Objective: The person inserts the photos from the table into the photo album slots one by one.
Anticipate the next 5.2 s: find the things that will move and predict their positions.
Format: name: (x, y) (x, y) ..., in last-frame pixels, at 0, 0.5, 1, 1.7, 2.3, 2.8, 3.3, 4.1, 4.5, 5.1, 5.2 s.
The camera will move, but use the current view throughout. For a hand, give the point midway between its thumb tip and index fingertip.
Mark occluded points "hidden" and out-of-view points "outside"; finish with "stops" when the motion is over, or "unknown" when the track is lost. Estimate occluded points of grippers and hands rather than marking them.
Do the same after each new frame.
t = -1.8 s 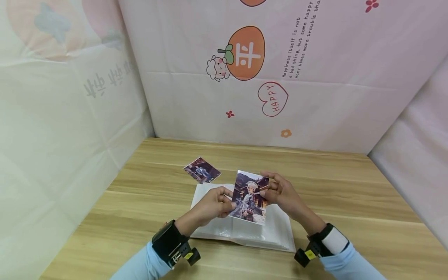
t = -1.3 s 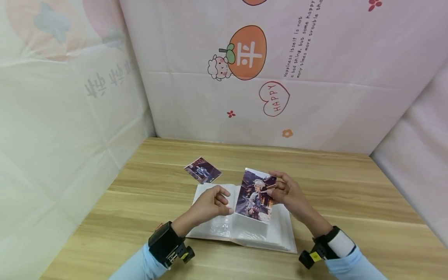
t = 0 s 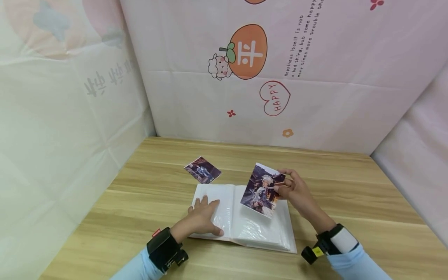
photo of a person in a silver headdress: (262, 191) (249, 172) (242, 167) (230, 162) (227, 167) (225, 169) (223, 172) (221, 182) (220, 185) (216, 196) (215, 197)
right hand: (281, 179) (269, 167) (260, 162) (249, 159) (244, 160) (239, 159) (236, 163) (231, 171) (230, 174) (227, 181) (227, 183)

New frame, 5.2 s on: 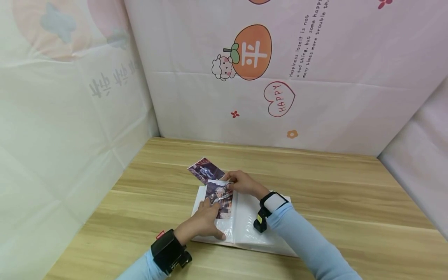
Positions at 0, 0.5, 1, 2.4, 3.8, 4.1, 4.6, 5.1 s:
photo of a person in a silver headdress: (218, 199) (216, 208) stops
photo of a person in a blue denim outfit: (206, 171) (206, 171) (206, 171) (206, 171) (206, 171) (206, 171) (207, 173) (196, 175)
left hand: (227, 221) (227, 222) (227, 222) (226, 224) (225, 200) (216, 185) (211, 180) (204, 179)
right hand: (230, 184) (230, 191) (229, 192) (268, 203) (277, 217) stops

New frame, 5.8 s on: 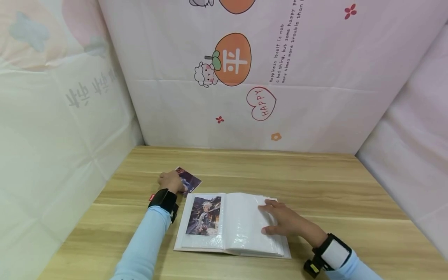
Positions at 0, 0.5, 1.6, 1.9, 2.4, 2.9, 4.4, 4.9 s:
photo of a person in a blue denim outfit: (182, 182) (180, 185) (180, 186) (180, 186) (180, 186) (181, 184) (197, 173) (218, 183)
left hand: (185, 184) (183, 186) (177, 182) (173, 179) (173, 180) (173, 176) (189, 166) (211, 171)

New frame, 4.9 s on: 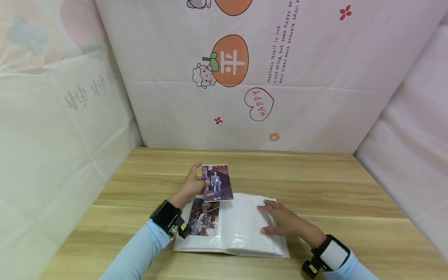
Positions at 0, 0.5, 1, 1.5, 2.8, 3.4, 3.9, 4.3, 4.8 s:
photo of a person in a blue denim outfit: (216, 183) (228, 191) (236, 196) (243, 203) (247, 208) (248, 208) (258, 204) (265, 202) (269, 202)
left hand: (209, 171) (220, 178) (229, 184) (236, 189) (240, 194) (240, 193) (240, 199) (248, 224) (252, 238)

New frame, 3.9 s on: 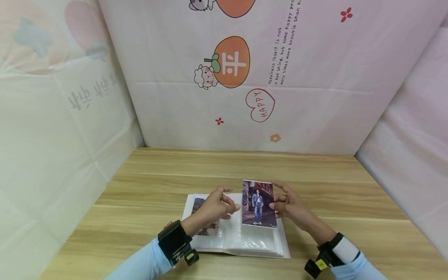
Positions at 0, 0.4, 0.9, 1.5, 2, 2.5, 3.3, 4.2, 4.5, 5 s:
photo of a person in a blue denim outfit: (259, 204) (266, 202) (270, 203) (270, 203) (270, 198) (266, 190) (259, 173) (255, 172) (254, 173) (253, 175)
left hand: (241, 199) (249, 224) (252, 238) (252, 243) stops
right hand: (275, 193) (283, 192) (286, 193) (287, 193) (288, 188) (285, 182) (279, 172) (274, 170) (272, 170) (270, 170)

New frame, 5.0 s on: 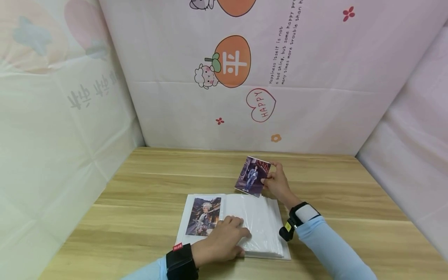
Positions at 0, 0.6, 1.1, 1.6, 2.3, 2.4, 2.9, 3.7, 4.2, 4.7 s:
photo of a person in a blue denim outfit: (253, 176) (250, 177) (250, 178) (249, 179) (248, 182) (247, 183) (247, 187) (246, 196) (246, 201) (245, 207)
right hand: (270, 171) (267, 170) (266, 169) (264, 169) (263, 172) (262, 174) (259, 178) (258, 183) (258, 186) (258, 191)

